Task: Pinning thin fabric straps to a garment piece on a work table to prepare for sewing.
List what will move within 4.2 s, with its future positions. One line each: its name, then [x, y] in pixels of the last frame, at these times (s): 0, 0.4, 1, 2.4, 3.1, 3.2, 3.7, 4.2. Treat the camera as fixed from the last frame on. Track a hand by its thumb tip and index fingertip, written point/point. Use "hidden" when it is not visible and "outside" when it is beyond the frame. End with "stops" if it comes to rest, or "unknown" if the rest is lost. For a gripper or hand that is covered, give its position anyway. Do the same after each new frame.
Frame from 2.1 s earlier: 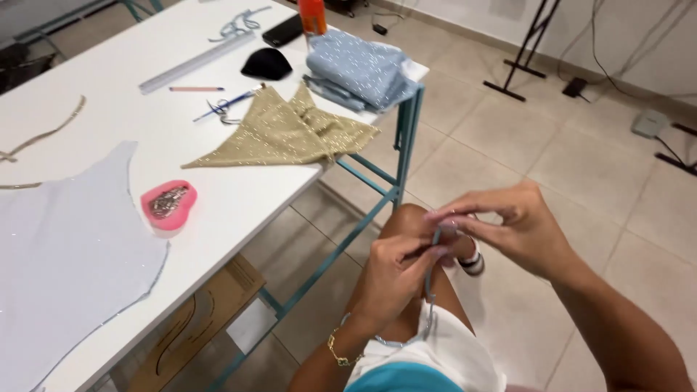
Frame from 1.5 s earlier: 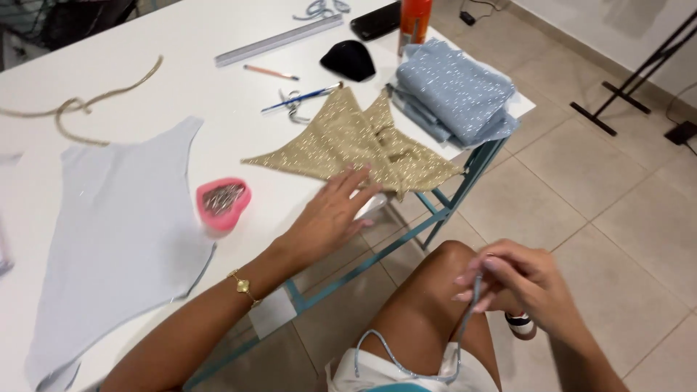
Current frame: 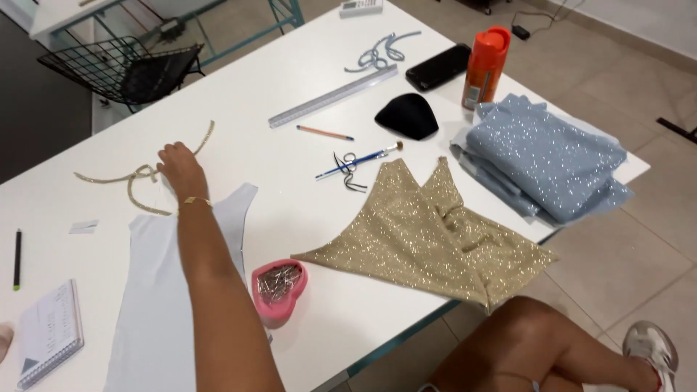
light blue fabric strap: hidden hidden outside [299, 373] [300, 372] [301, 372] [303, 369] [311, 379]
gold fabric strap: [145, 172] [152, 136] [167, 154] [193, 317] [204, 308] [206, 306] [217, 299] [232, 304]
left hand: [187, 161]/[182, 153] [95, 91]/[94, 91] [130, 53]/[88, 82] [293, 333]/[276, 328] [298, 340]/[280, 306] [299, 340]/[278, 304] [305, 340]/[279, 308] [300, 326]/[294, 317]

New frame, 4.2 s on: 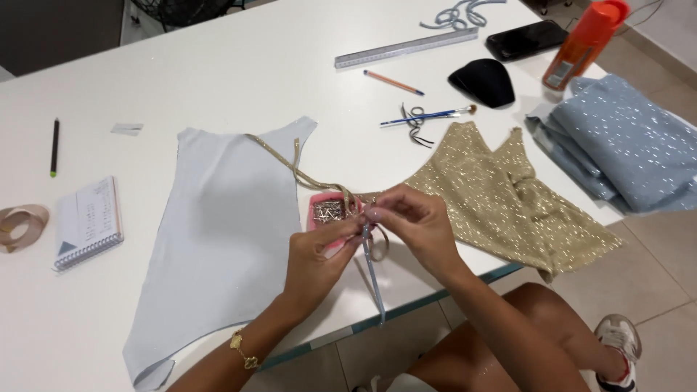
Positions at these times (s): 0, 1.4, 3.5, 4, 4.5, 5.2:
light blue fabric strap: [375, 285] outside hidden hidden hidden hidden
gold fabric strap: [332, 187] [267, 156] stops
light blue fabric strap: [457, 15] [457, 15] outside outside outside [501, 111]
left hand: [366, 238]/[364, 227] outside [474, 25]/[466, 13] outside outside [513, 193]/[530, 166]
right hand: [370, 213]/[372, 207] outside unknown

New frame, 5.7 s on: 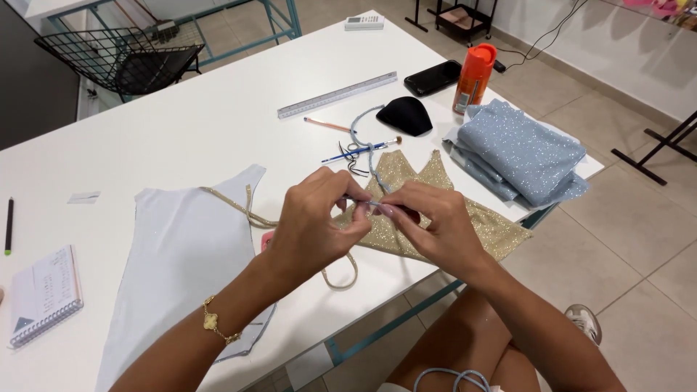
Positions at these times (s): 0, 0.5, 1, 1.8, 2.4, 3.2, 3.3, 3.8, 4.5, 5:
light blue fabric strap: [452, 375] [452, 375] [452, 375] [452, 375] outside outside outside outside outside outside
light blue fabric strap: [370, 163] [377, 177] [401, 173] [399, 183] hidden hidden hidden [384, 202] stops
left hand: [364, 203]/[368, 198] [308, 212]/[312, 206] [265, 215]/[268, 210] [379, 343]/[383, 338] outside outside outside outside outside outside
right hand: [382, 206]/[374, 208] [412, 192]/[405, 193] [466, 152]/[459, 157] [454, 216]/[445, 202] outside outside outside outside outside outside

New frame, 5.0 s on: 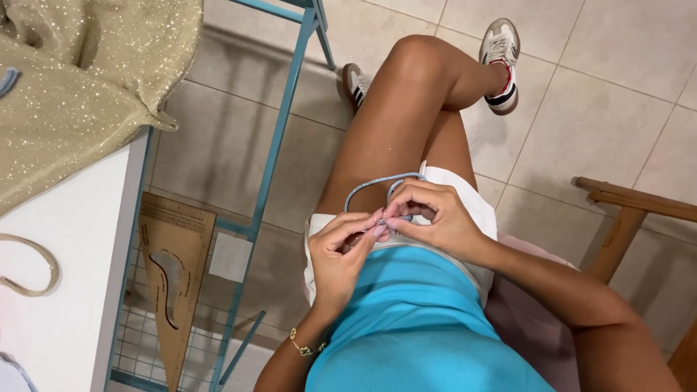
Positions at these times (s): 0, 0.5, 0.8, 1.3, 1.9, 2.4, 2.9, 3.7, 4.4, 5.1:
light blue fabric strap: [387, 181] [391, 179] [395, 178] [401, 173] [397, 171] [397, 183] [392, 183] [396, 184] [400, 180] [458, 180]
left hand: [382, 226]/[381, 214] [376, 220]/[381, 214] [383, 222]/[386, 212] [384, 215]/[386, 206] [372, 203]/[370, 197] [362, 186]/[364, 184] [373, 192]/[373, 195] [380, 201]/[384, 203] [367, 195]/[373, 197] [392, 233]/[393, 237]
right hand: [384, 222]/[387, 216] [389, 223]/[394, 217] [390, 224]/[395, 218] [386, 213]/[391, 205] [374, 208]/[378, 198] [403, 207]/[405, 193] [411, 217]/[406, 214] [393, 212]/[392, 206] [389, 205]/[388, 198] [557, 126]/[566, 116]

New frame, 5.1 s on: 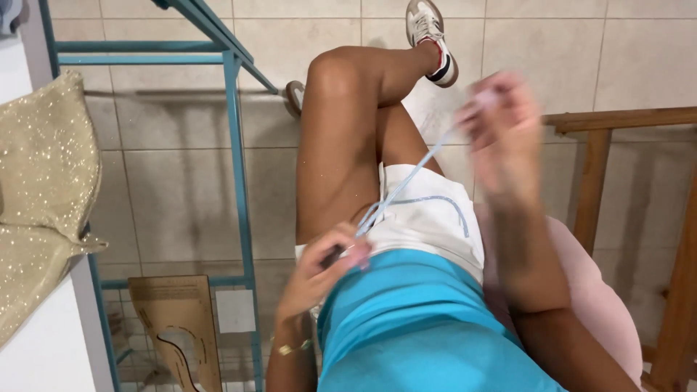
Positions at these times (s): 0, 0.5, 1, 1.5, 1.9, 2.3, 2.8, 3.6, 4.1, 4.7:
light blue fabric strap: [405, 185] [423, 188] [326, 210] [368, 206] [365, 198] [371, 189] [382, 161] [378, 162] [375, 157] [387, 158]
left hand: [362, 255]/[365, 258] [229, 289]/[234, 292] [360, 296]/[366, 297] [274, 268]/[282, 271] [339, 239]/[341, 241] [360, 225]/[362, 229] [352, 200]/[354, 203] [362, 199]/[361, 196] [361, 203]/[358, 203] [364, 213]/[365, 221]

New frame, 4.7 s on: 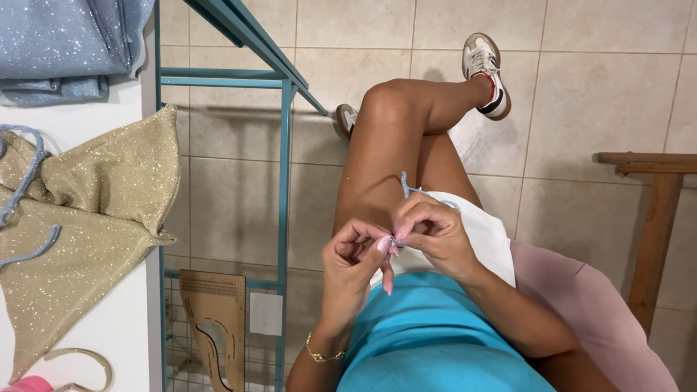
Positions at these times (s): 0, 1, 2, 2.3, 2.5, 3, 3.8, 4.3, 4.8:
light blue fabric strap: [412, 191] [422, 195] [424, 191] [427, 192] [428, 194] [430, 200] [423, 190] [419, 184] [418, 181]
left hand: [385, 239]/[386, 246] [382, 245]/[383, 247] [387, 236]/[389, 231] [384, 231]/[383, 225] [376, 232]/[377, 228] [359, 219]/[367, 221] [361, 217]/[368, 221] [368, 220]/[374, 226] [373, 221]/[377, 223]
right hand: [395, 239]/[400, 236] [395, 245]/[398, 241] [397, 228]/[392, 227] [390, 227]/[389, 223] [383, 233]/[383, 227] [369, 228]/[369, 214] [388, 216]/[383, 210] [384, 218]/[384, 217] [387, 218]/[390, 216]

